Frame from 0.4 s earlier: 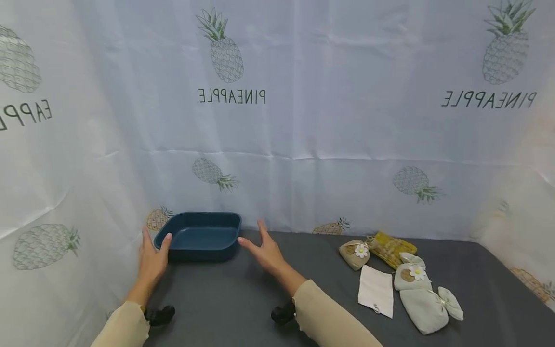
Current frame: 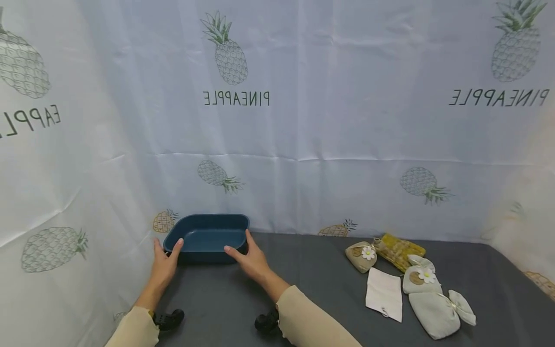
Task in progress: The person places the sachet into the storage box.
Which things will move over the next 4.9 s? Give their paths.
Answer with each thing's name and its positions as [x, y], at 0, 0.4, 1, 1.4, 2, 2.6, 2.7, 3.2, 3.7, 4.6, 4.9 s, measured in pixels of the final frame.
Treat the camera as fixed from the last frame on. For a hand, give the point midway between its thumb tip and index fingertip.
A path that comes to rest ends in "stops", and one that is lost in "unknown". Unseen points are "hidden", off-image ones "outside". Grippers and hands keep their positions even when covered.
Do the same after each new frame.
dark blue storage box: [207, 238] [217, 240] [244, 242] [263, 243] [294, 247] [302, 248] [303, 248] hidden hidden hidden hidden
brown burlap sachet with flower: [362, 255] [362, 255] [362, 255] [362, 255] [362, 255] [362, 255] [362, 255] [362, 255] [362, 255] [359, 248] [360, 242]
left hand: [162, 240] [182, 244] [211, 244] [233, 244] [262, 248] [270, 247] [270, 247] unknown
right hand: [236, 240] [247, 243] [272, 244] [294, 247] [328, 253] [337, 254] [340, 251] [361, 236] [355, 243] [355, 252] [358, 245]

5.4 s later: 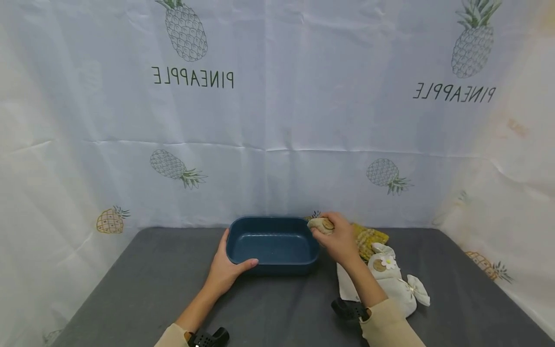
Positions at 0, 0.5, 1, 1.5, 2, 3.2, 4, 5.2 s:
brown burlap sachet with flower: [321, 226] [294, 223] [288, 233] [286, 237] [283, 239] [291, 243] stops
right hand: [315, 226] [287, 226] [280, 237] [280, 242] [278, 243] [305, 252] [326, 274] [326, 273]

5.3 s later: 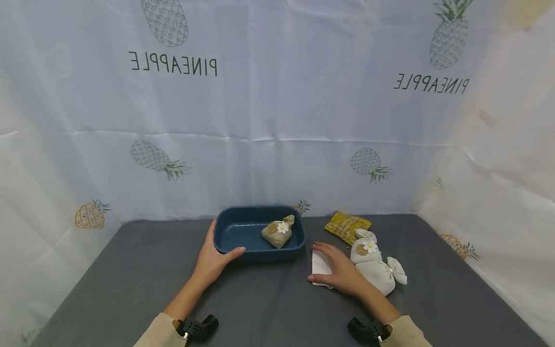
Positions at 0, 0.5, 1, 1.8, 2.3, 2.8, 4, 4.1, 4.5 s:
flat white cloth pouch: [323, 266] [324, 266] [323, 272] [323, 279] [322, 279] [320, 277] [324, 267] stops
right hand: [310, 263] [310, 263] [309, 265] [311, 261] [306, 273] [305, 274] [318, 259] [321, 257] [313, 265]

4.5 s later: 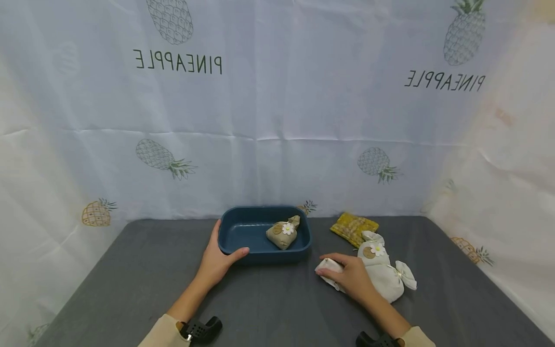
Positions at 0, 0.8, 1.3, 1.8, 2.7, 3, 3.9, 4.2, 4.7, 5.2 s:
flat white cloth pouch: [330, 272] [326, 259] [307, 236] [285, 237] [281, 246] [280, 248] [291, 247] stops
right hand: [319, 268] [314, 257] [294, 236] [274, 242] [274, 250] [276, 253] [280, 241] [297, 226] [324, 211] [337, 217]

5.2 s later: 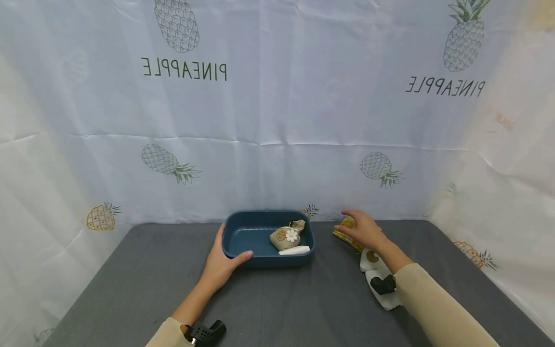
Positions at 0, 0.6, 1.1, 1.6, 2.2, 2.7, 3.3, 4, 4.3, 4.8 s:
yellow patterned sachet: [349, 232] [345, 228] [330, 232] [327, 233] [326, 235] [327, 237] [326, 235] [322, 223] [305, 225] [256, 233]
right hand: [340, 221] [342, 225] [326, 232] [323, 232] [322, 236] [322, 238] [321, 236] [318, 223] [299, 225] [251, 235]

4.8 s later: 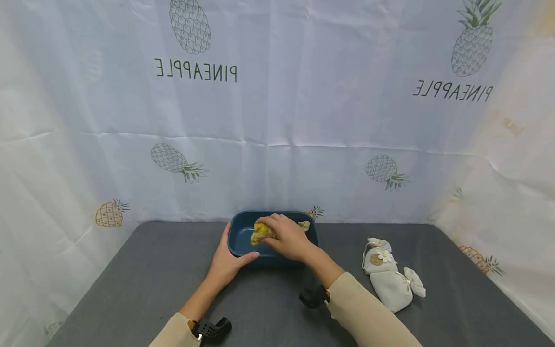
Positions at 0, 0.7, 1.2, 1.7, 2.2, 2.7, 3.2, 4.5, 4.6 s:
yellow patterned sachet: [263, 232] [250, 248] [255, 249] [253, 247] [263, 247] stops
right hand: [257, 234] [243, 251] [247, 254] [245, 245] [267, 228] [298, 230] [333, 231] [367, 252] [366, 252]

